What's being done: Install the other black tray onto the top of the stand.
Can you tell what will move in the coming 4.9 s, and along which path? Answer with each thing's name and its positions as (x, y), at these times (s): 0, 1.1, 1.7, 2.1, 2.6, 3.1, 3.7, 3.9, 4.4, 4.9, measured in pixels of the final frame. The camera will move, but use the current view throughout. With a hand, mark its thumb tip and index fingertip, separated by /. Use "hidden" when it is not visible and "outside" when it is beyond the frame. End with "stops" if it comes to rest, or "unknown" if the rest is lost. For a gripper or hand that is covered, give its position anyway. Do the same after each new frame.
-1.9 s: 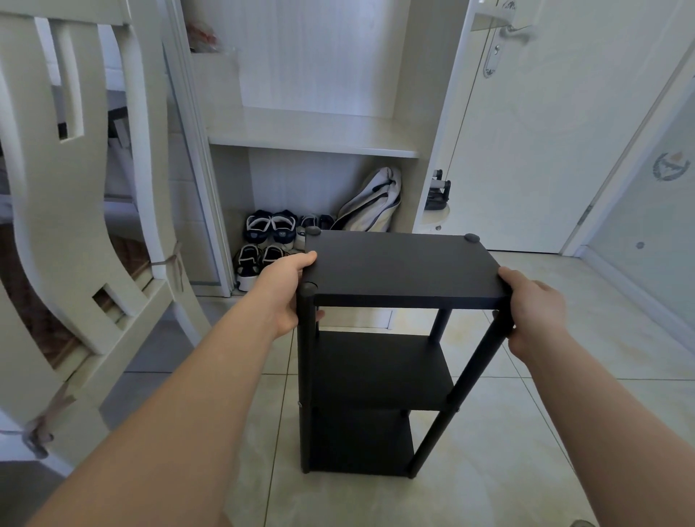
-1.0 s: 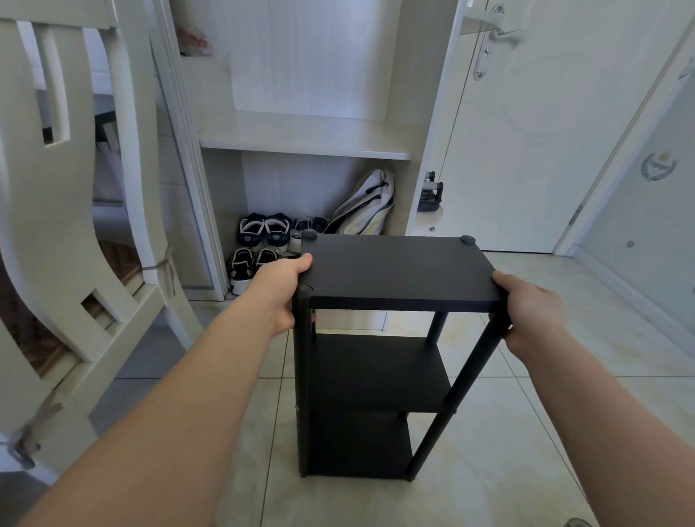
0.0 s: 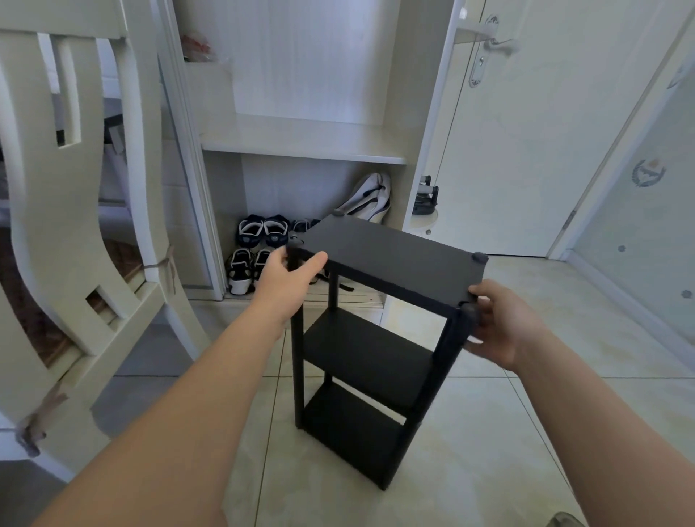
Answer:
black tiered stand with round posts: (367, 361) (350, 374) (347, 379) (346, 379) (349, 381) (351, 382) (348, 386) (348, 388) (350, 374) (382, 372)
black rectangular tray: (391, 261) (361, 258) (363, 262) (363, 264) (365, 267) (366, 270) (363, 273) (363, 274) (368, 269) (386, 262)
left hand: (323, 250)/(304, 248) (340, 269)/(348, 288) (331, 269)/(334, 281) (330, 274)/(334, 283) (332, 279)/(332, 290) (334, 285)/(334, 294) (330, 278)/(329, 297) (331, 270)/(309, 299) (319, 277)/(302, 284) (389, 355)/(367, 338)
right hand: (462, 293)/(460, 303) (428, 268)/(427, 292) (417, 280)/(410, 296) (417, 284)/(411, 298) (416, 288)/(414, 301) (413, 294)/(415, 304) (413, 296)/(415, 310) (426, 275)/(423, 289) (401, 306)/(402, 300) (404, 304)/(378, 294)

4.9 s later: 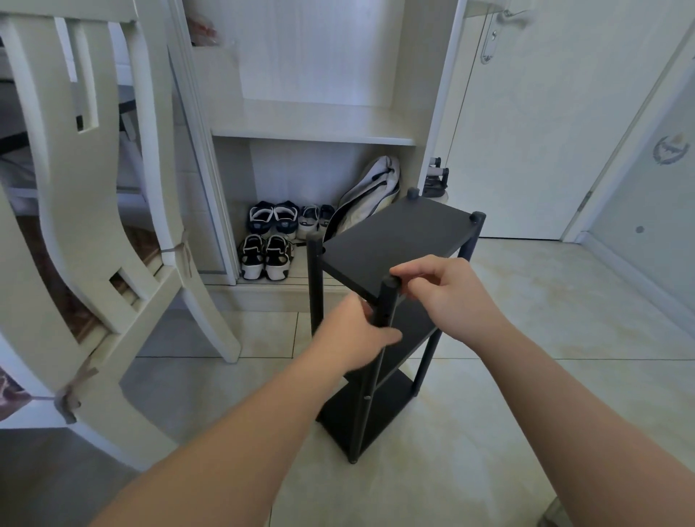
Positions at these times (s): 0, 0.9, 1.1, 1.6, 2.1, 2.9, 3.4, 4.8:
black tiered stand with round posts: (393, 346) (344, 324) (343, 323) (360, 327) (374, 353) (368, 346) (370, 352) (371, 353)
black rectangular tray: (396, 239) (355, 232) (355, 232) (376, 237) (379, 246) (378, 244) (380, 250) (384, 251)
left hand: (399, 330)/(378, 313) (288, 284)/(280, 278) (288, 276)/(280, 275) (311, 272)/(295, 264) (395, 275)/(393, 290) (356, 259)/(358, 272) (352, 269)/(356, 278) (352, 271)/(356, 281)
right hand: (414, 279)/(388, 270) (449, 260)/(447, 231) (435, 260)/(448, 221) (454, 259)/(440, 263) (454, 252)/(469, 237) (449, 259)/(439, 278) (435, 273)/(433, 288) (441, 275)/(437, 293)

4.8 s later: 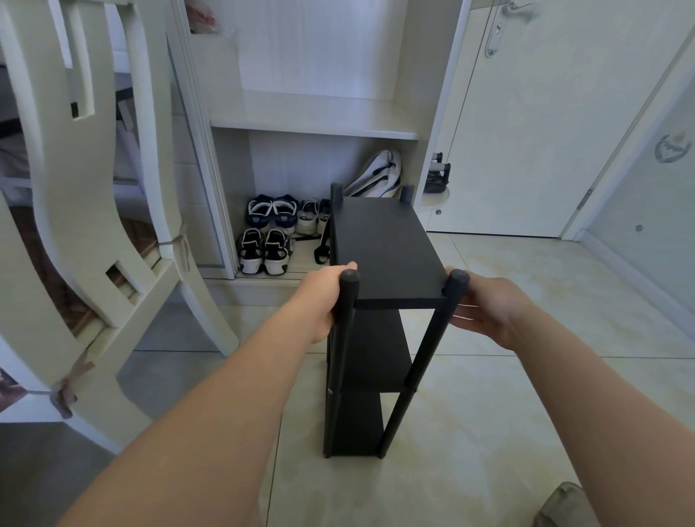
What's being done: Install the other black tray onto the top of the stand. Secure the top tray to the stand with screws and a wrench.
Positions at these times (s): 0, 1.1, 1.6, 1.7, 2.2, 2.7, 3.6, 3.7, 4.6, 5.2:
black tiered stand with round posts: (372, 350) (415, 336) (456, 327) (442, 336) (385, 355) (370, 364) (414, 389) (414, 389) (414, 389) (377, 363)
black rectangular tray: (387, 247) (465, 242) (529, 316) (516, 331) (459, 366) (438, 377) stops
left hand: (354, 266)/(358, 277) (417, 338)/(407, 319) (486, 362)/(478, 351) (476, 376)/(469, 364) (427, 399)/(427, 393) (397, 411)/(402, 410) (546, 517)/(535, 512) (546, 520)/(538, 519) (552, 521)/(544, 519) (462, 428)/(453, 427)
right hand: (445, 271)/(441, 289) (460, 286)/(459, 252) (567, 342)/(575, 328) (555, 359)/(560, 348) (494, 400)/(496, 394) (470, 425)/(469, 418) outside outside outside (531, 443)/(531, 443)

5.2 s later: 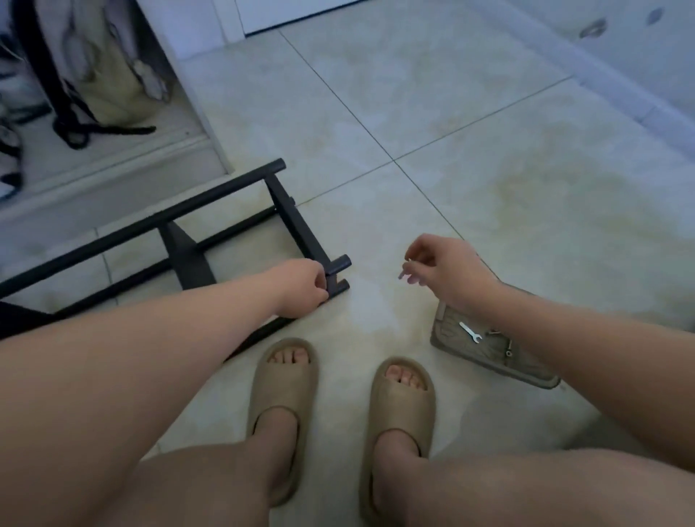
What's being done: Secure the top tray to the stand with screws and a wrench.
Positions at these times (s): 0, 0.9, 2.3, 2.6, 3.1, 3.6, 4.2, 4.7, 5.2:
silver screw: (405, 271) (340, 269) (326, 278) (324, 278) (325, 277) (327, 276) hidden hidden hidden
left hand: (326, 289)/(319, 292) (329, 256)/(321, 272) (324, 260)/(318, 274) (324, 260)/(318, 275) (322, 259)/(316, 269) stops
right hand: (409, 264)/(409, 265) (349, 273)/(348, 270) (330, 282)/(329, 280) stops

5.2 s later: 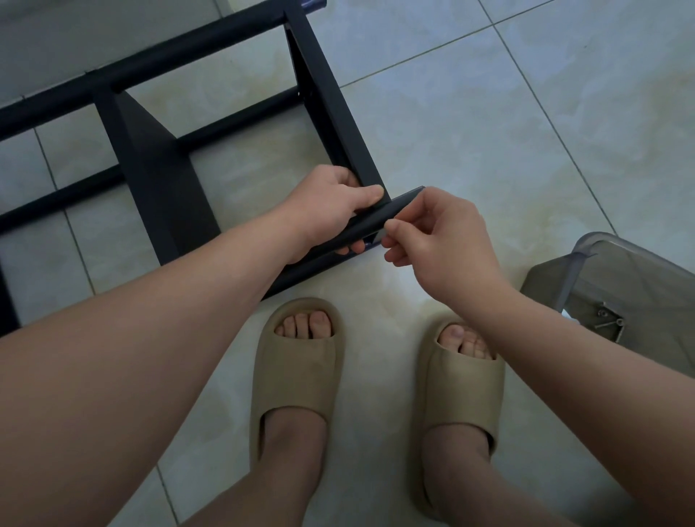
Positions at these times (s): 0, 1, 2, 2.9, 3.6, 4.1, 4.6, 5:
silver screw: hidden hidden hidden hidden (439, 198) (420, 192) (416, 199) (416, 192)
left hand: (378, 192)/(365, 205) (382, 196)/(368, 216) (378, 197)/(366, 219) (378, 199)/(369, 218) (388, 198)/(376, 224) (385, 179)/(382, 198) (380, 187)/(361, 208) (383, 181)/(369, 208)
right hand: (392, 224)/(399, 232) (388, 235)/(392, 240) (387, 234)/(396, 244) (387, 240)/(396, 245) (450, 210)/(434, 209) (432, 203)/(412, 208) stops

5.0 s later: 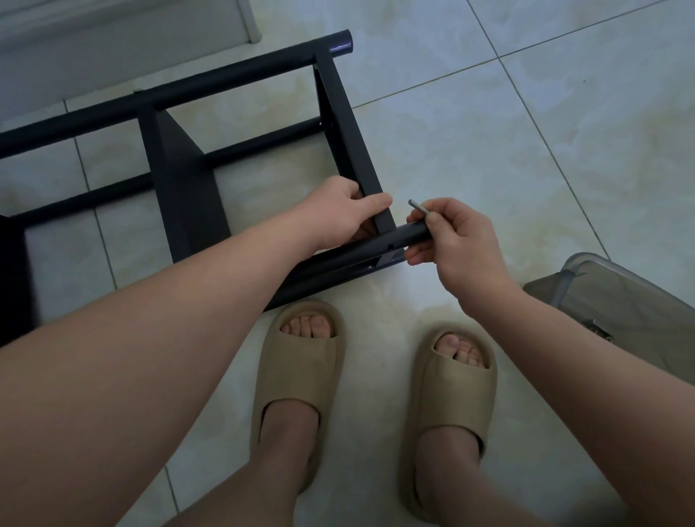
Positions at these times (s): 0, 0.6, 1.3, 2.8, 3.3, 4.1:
black tiered stand with round posts: (185, 190) (190, 195) (188, 199) (172, 141) (140, 106) (149, 120)
black rectangular tray: (350, 145) (351, 147) (351, 151) (392, 83) (398, 66) (396, 74)
silver screw: (419, 208) (418, 215) (415, 218) outside (494, 42) (518, 45)
left hand: (390, 195)/(376, 219) (394, 217)/(376, 238) (386, 219)/(367, 247) outside (437, 68)/(394, 119) (422, 77)/(406, 122)
right hand: (434, 217)/(415, 223) (434, 225)/(415, 228) (431, 227)/(412, 232) (530, 35)/(473, 22) (450, 121)/(463, 79) (523, 94)/(480, 79)

